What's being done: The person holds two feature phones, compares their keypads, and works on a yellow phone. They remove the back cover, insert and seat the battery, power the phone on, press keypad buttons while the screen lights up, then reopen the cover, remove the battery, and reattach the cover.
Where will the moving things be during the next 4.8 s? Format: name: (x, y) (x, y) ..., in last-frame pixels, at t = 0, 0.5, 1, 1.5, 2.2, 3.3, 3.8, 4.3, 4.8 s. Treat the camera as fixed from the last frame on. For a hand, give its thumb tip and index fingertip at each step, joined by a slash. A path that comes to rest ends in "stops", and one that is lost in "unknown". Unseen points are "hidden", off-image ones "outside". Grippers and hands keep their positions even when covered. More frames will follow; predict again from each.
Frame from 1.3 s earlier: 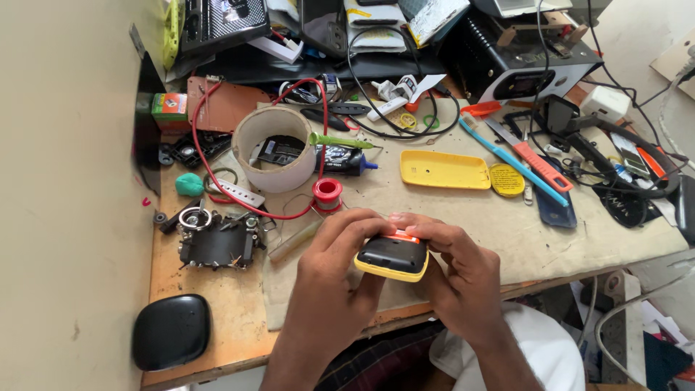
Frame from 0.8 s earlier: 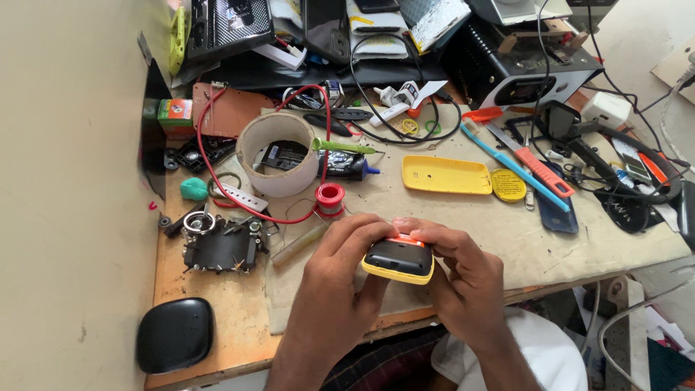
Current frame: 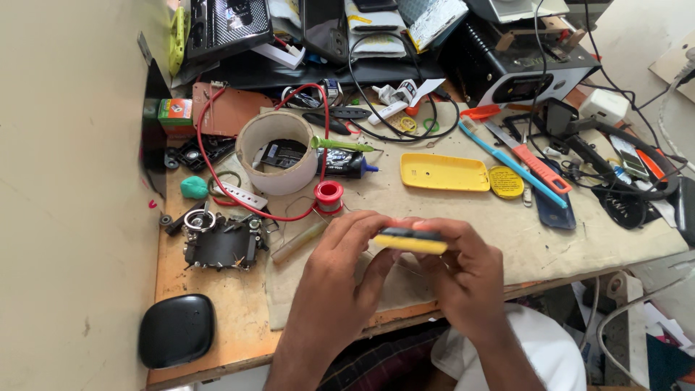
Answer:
yellow feature phone: (410, 240) (433, 220) (424, 224) (401, 229) (385, 218) (412, 204) stops
left hand: (390, 258)/(385, 220) (392, 252)/(394, 216) (388, 243)/(390, 207) (379, 238)/(379, 211) (365, 223)/(368, 208) (396, 253)/(390, 200) (398, 258)/(387, 200) (407, 269)/(383, 197) (402, 270)/(381, 198)
right hand: (420, 250)/(419, 226) (431, 238)/(429, 212) (424, 241)/(422, 219) (414, 243)/(410, 221) (401, 249)/(404, 209) (414, 237)/(423, 180) (411, 240)/(415, 186) stops

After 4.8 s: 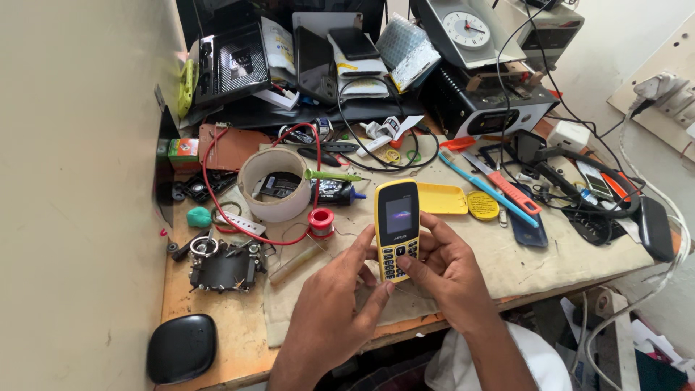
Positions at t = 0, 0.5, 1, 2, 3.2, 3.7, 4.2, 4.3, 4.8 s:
yellow feature phone: (397, 230) (395, 232) (393, 232) (399, 231) (426, 268) (420, 263) (423, 262) (423, 262) (423, 277)
left hand: (390, 290)/(369, 223) (388, 292)/(366, 226) (388, 290)/(366, 226) (391, 298)/(374, 220) (433, 340)/(404, 242) (422, 328)/(410, 241) (418, 328)/(410, 252) (421, 331)/(411, 260) (427, 347)/(412, 277)
right hand: (400, 261)/(403, 212) (398, 262)/(402, 213) (397, 263)/(401, 214) (401, 259)/(400, 217) (457, 239)/(395, 248) (454, 246)/(400, 241) (456, 242)/(396, 239) (459, 240)/(396, 240) (456, 251)/(389, 261)

